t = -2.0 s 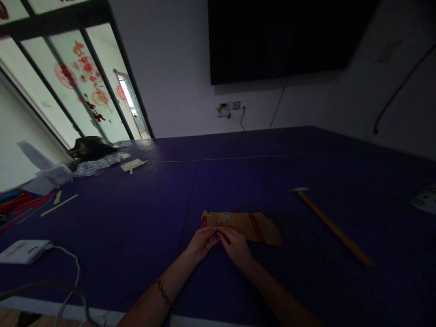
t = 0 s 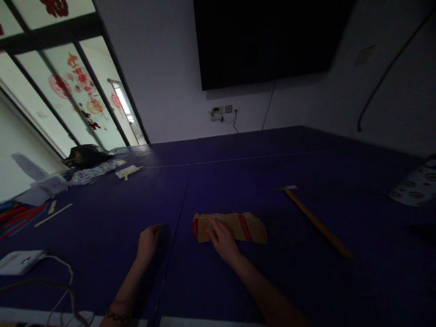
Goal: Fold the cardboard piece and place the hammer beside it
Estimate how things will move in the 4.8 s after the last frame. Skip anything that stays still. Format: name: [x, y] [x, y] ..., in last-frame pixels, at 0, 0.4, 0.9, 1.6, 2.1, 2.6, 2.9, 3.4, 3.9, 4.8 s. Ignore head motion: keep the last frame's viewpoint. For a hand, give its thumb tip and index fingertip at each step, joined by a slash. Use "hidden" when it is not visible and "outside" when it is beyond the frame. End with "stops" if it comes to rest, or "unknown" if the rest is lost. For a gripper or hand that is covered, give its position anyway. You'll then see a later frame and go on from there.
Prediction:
brown cardboard piece with red stripes: [230, 226] [230, 226] [230, 226] [230, 226] [230, 226] [230, 226] [231, 224] [230, 232] [228, 240] [216, 231]
small bunch of metal nails: [159, 227] hidden hidden hidden hidden [156, 242] stops
left hand: [161, 230]/[163, 232] [158, 243]/[162, 239] [154, 242]/[158, 239] [157, 242]/[158, 238] [162, 239]/[159, 240] [187, 235]/[189, 225] [223, 241]/[222, 224] [225, 247]/[224, 236] [218, 242]/[221, 236] [212, 228]/[213, 219]
right hand: [210, 231]/[207, 219] [209, 231]/[206, 222] [209, 232]/[205, 225] [208, 234]/[203, 227] [208, 234]/[204, 228] [212, 231]/[206, 226] [227, 224]/[220, 215] [228, 223]/[231, 221] [226, 227]/[230, 225] [221, 221]/[222, 208]

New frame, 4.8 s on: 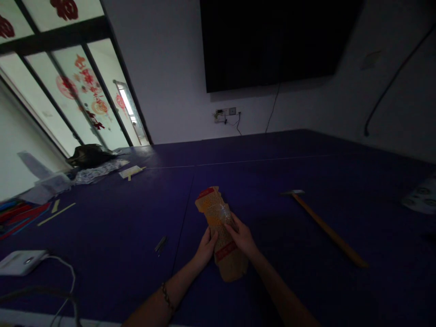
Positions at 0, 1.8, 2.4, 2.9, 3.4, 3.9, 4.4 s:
brown cardboard piece with red stripes: [222, 235] [155, 207] [151, 212] stops
hammer with wooden handle: [322, 224] [322, 224] [322, 224] [314, 216] [304, 216] [256, 227] [206, 216]
left hand: [217, 232]/[218, 222] [153, 212]/[144, 208] [225, 234]/[218, 219] [225, 233]/[219, 222] [223, 232]/[220, 224] [252, 270]/[248, 244] [203, 231]/[200, 222]
right hand: [226, 224]/[227, 211] [224, 225]/[223, 223] [268, 213]/[268, 210] [300, 211]/[305, 211] [290, 202]/[292, 208] [249, 213]/[251, 218] [237, 227]/[234, 230]

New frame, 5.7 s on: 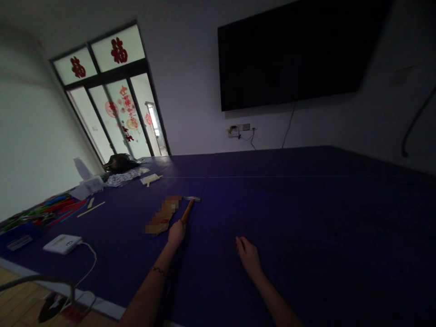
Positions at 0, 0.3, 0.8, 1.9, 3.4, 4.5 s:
left hand: [185, 226]/[182, 227] [186, 226]/[184, 227] [186, 227]/[182, 226] [244, 272]/[246, 251] [247, 271]/[254, 265] [246, 272]/[254, 264]
right hand: [237, 239]/[236, 249] [237, 239]/[236, 248] [237, 239]/[236, 248] [239, 261]/[233, 263] [240, 274]/[234, 268] [241, 276]/[234, 268]

